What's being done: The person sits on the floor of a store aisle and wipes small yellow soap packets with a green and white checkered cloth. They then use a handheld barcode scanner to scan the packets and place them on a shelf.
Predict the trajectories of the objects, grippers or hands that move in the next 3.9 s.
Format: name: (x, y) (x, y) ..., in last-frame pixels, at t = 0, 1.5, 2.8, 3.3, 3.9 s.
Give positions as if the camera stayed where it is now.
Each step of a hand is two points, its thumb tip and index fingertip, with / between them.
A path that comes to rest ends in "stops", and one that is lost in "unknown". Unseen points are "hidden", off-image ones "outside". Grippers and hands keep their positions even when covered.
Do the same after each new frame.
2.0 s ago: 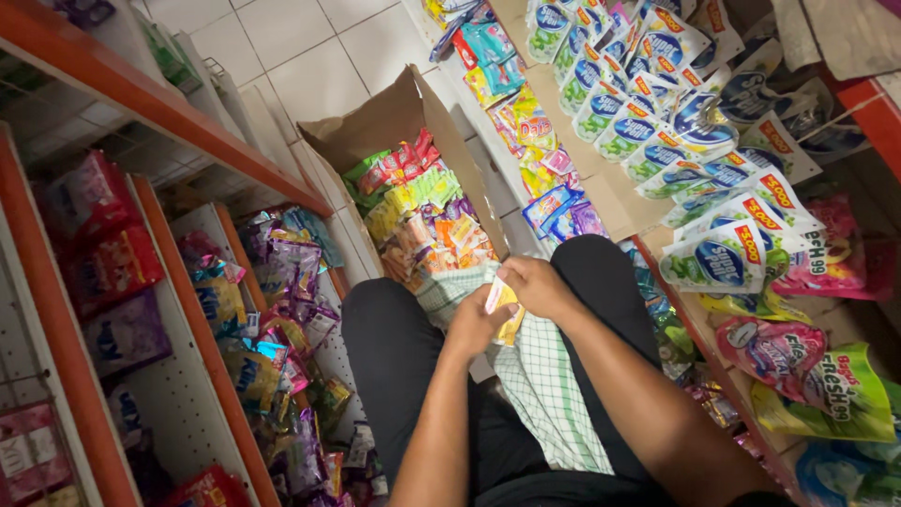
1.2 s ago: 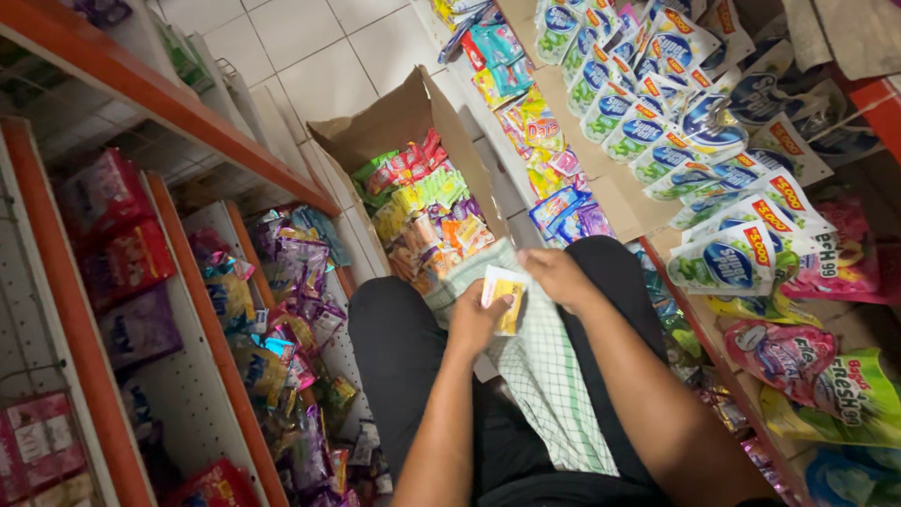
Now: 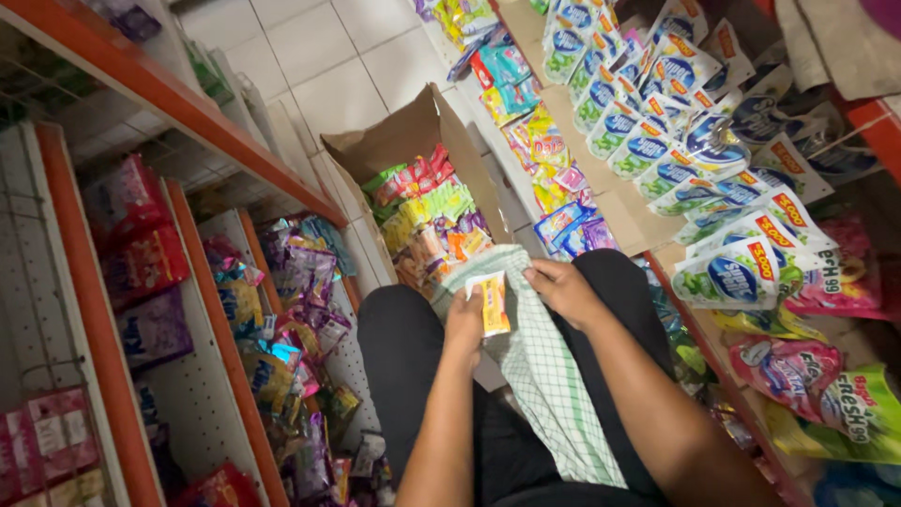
yellow Harmony soap packet: (489, 304) (512, 291) (528, 293) (507, 293) (502, 290)
green and white checkered cloth: (543, 366) (556, 365) (559, 366) (554, 376) (561, 354)
left hand: (477, 290)/(484, 284) (512, 299)/(515, 294) (522, 301)/(527, 293) (514, 296)/(516, 284) (499, 292)/(489, 276)
right hand: (526, 276)/(518, 272) (548, 249)/(541, 261) (572, 235)/(566, 261) (529, 258)/(532, 274) (564, 239)/(547, 247)

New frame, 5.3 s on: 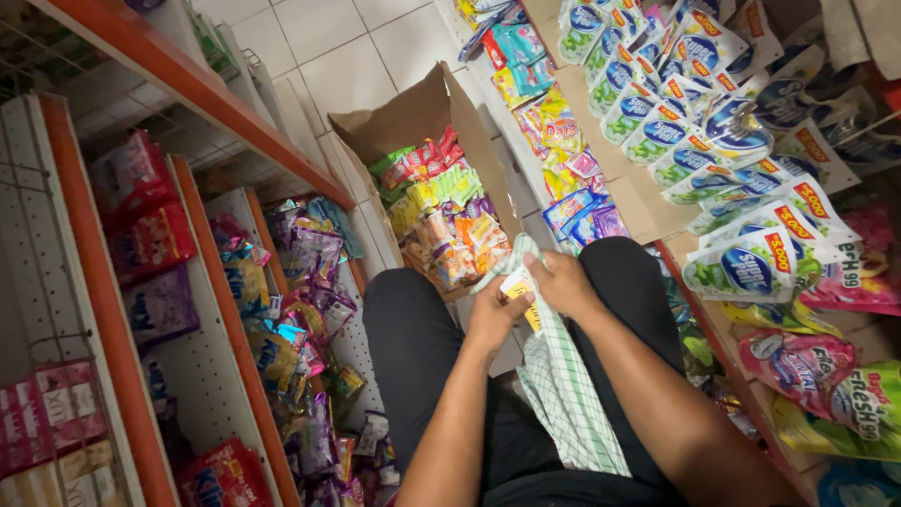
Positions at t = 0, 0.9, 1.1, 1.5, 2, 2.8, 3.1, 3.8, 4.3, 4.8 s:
yellow Harmony soap packet: (522, 296) (519, 296) (510, 291) (486, 298) (479, 290) (469, 277) (474, 293) (437, 375) outside outside
green and white checkered cloth: (560, 366) (559, 361) (563, 361) (556, 389) (552, 387) (539, 383) (531, 387) (533, 454) outside outside
left hand: (532, 296)/(527, 287) (509, 283)/(511, 274) (505, 280)/(502, 271) (463, 269)/(489, 262) (453, 273)/(491, 267) (477, 274)/(485, 259) (467, 288)/(471, 267) (408, 370)/(415, 351) outside outside
right hand: (526, 259)/(535, 271) (541, 241)/(536, 254) (545, 245)/(551, 247) (487, 316)/(488, 277) (481, 325)/(483, 287) (492, 291)/(490, 258) (496, 266)/(483, 272) (423, 334)/(438, 356) outside outside

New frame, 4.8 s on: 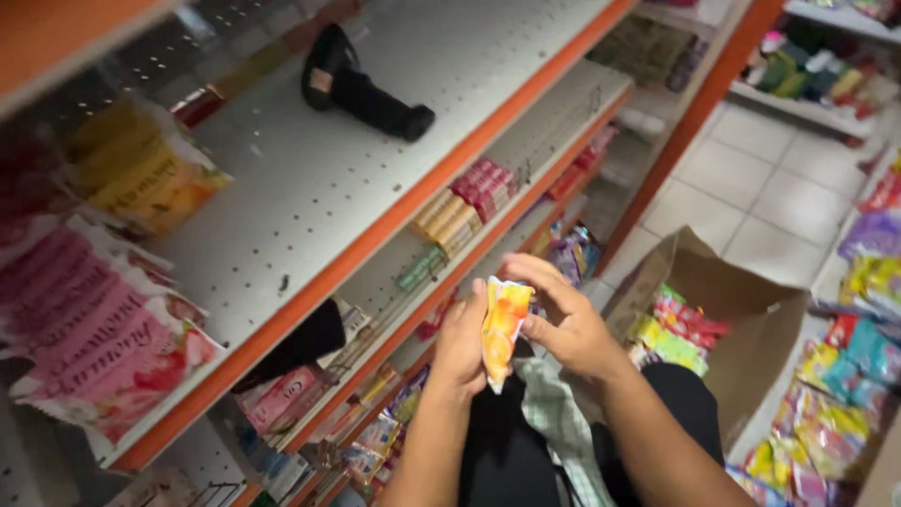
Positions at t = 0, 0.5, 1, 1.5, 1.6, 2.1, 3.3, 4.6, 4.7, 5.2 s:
yellow Harmony soap packet: (503, 330) (454, 286) (402, 274) (297, 182) (297, 196) (342, 223) (354, 222) (299, 202) (288, 201) (266, 213)
black handheld barcode scanner: (359, 92) (359, 92) (359, 92) (351, 92) (348, 96) (459, 167) (446, 222) (374, 78) (361, 71) (345, 88)
left hand: (475, 284)/(509, 294) (438, 312)/(449, 275) (338, 289)/(372, 264) (273, 195)/(264, 185) (255, 199)/(236, 186) (317, 185)/(318, 181) (340, 187)/(338, 186) (241, 178)/(260, 171) (226, 180)/(249, 172) (177, 188)/(216, 160)
right hand: (521, 317)/(514, 274) (464, 229)/(465, 249) (432, 216)/(440, 241) (338, 116)/(352, 78) (341, 152)/(345, 86) (455, 238)/(441, 220) (437, 286)/(424, 254) (370, 129)/(376, 89) (353, 119)/(364, 82) (349, 130)/(346, 82)

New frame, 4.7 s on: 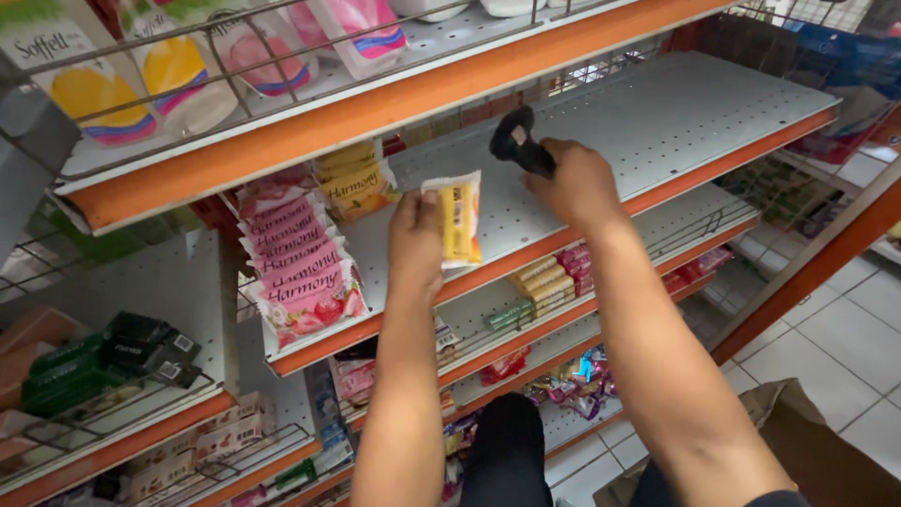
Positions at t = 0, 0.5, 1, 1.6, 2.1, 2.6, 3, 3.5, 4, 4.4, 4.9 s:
yellow Harmony soap packet: (455, 220) (438, 223) (427, 222) (445, 199) (447, 213) (372, 202) (365, 200) (365, 199) (405, 209) hidden hidden
black handheld barcode scanner: (528, 149) (508, 156) (522, 163) stops
left hand: (429, 194)/(442, 193) (402, 189)/(427, 180) (374, 199)/(399, 179) (405, 199)/(409, 178) (414, 201)/(412, 177) (435, 236)/(417, 209) (417, 229)/(404, 215) (414, 236)/(394, 209) (632, 392)/(632, 388) outside/(710, 505) (731, 478)/(735, 497)
right hand: (524, 180)/(540, 159) (511, 186)/(521, 155) (453, 229)/(452, 220) (456, 218)/(463, 180) (473, 190)/(469, 192) (397, 181)/(398, 172) (397, 184)/(396, 163) (393, 205)/(390, 200) (600, 424)/(596, 418) outside (731, 495)/(721, 492)

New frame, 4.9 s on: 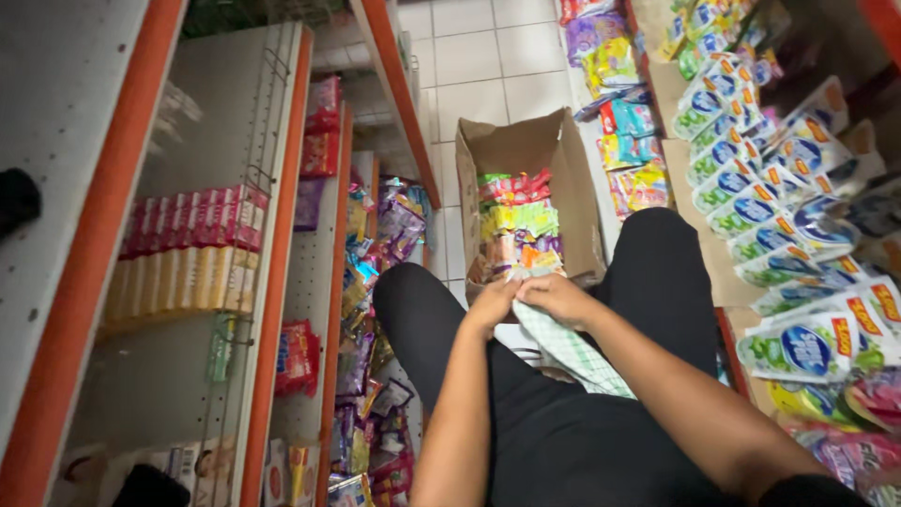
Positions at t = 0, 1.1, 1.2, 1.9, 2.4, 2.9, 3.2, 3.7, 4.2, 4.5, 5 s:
green and white checkered cloth: (566, 346) (570, 284) (565, 280) (547, 260) (562, 259) (558, 250) (553, 260) (553, 269) (557, 270) (570, 295) (578, 310)
yellow Harmony soap packet: hidden hidden hidden hidden hidden hidden (545, 214) (523, 235) (528, 233) (535, 254) (543, 273)
left hand: (515, 279)/(528, 285) (555, 263)/(552, 268) (552, 265)/(548, 272) (522, 211)/(520, 214) (547, 241)/(543, 238) (546, 205)/(542, 196) (547, 210)/(539, 208) (532, 241)/(527, 240) (530, 248)/(534, 237) (548, 251)/(549, 252) (554, 264)/(554, 263)
right hand: (525, 295)/(520, 300) (542, 246)/(540, 236) (541, 253)/(540, 242) (541, 216)/(538, 214) (553, 243)/(549, 242) (547, 247)/(545, 247) (543, 255)/(542, 257) (540, 238)/(541, 243) (551, 223)/(541, 216) (557, 247)/(547, 239) (558, 253)/(563, 250)

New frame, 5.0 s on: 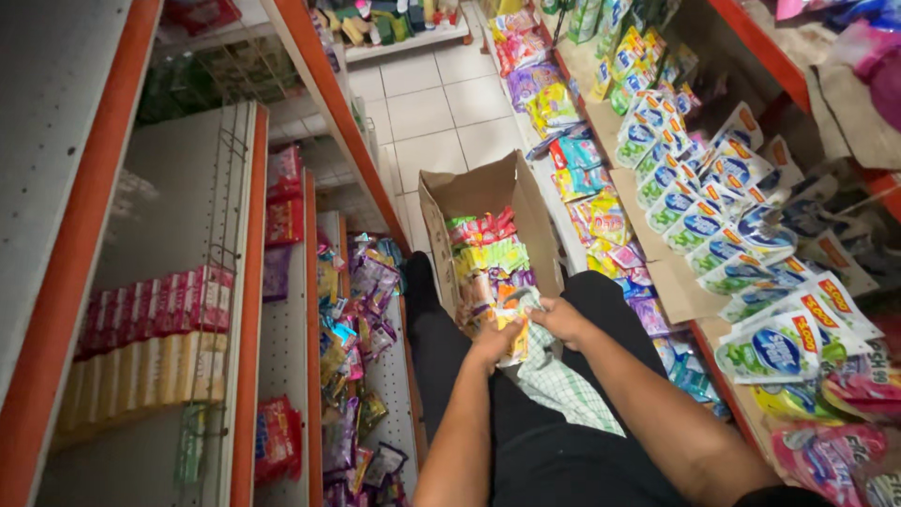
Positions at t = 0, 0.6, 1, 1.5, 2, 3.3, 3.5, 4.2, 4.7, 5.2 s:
green and white checkered cloth: (553, 373) (560, 382) (558, 387) (561, 364) (552, 356) (559, 352) (557, 346) stops
yellow Harmony soap packet: (511, 332) (517, 347) (518, 345) (517, 318) (514, 303) stops
left hand: (521, 322)/(522, 318) (529, 332)/(531, 333) (533, 347)/(532, 342) (532, 336)/(529, 329) (531, 319)/(529, 311) (529, 313)/(526, 310) (525, 310)/(524, 305) (522, 302)/(522, 301) stops
right hand: (524, 308)/(530, 302) (542, 335)/(529, 320) (537, 329)/(542, 327) (519, 303)/(520, 297) (522, 295)/(527, 287) (527, 285)/(525, 293) (536, 274)/(530, 277) (525, 284)/(521, 282) (524, 288)/(524, 283) (526, 289)/(521, 291)

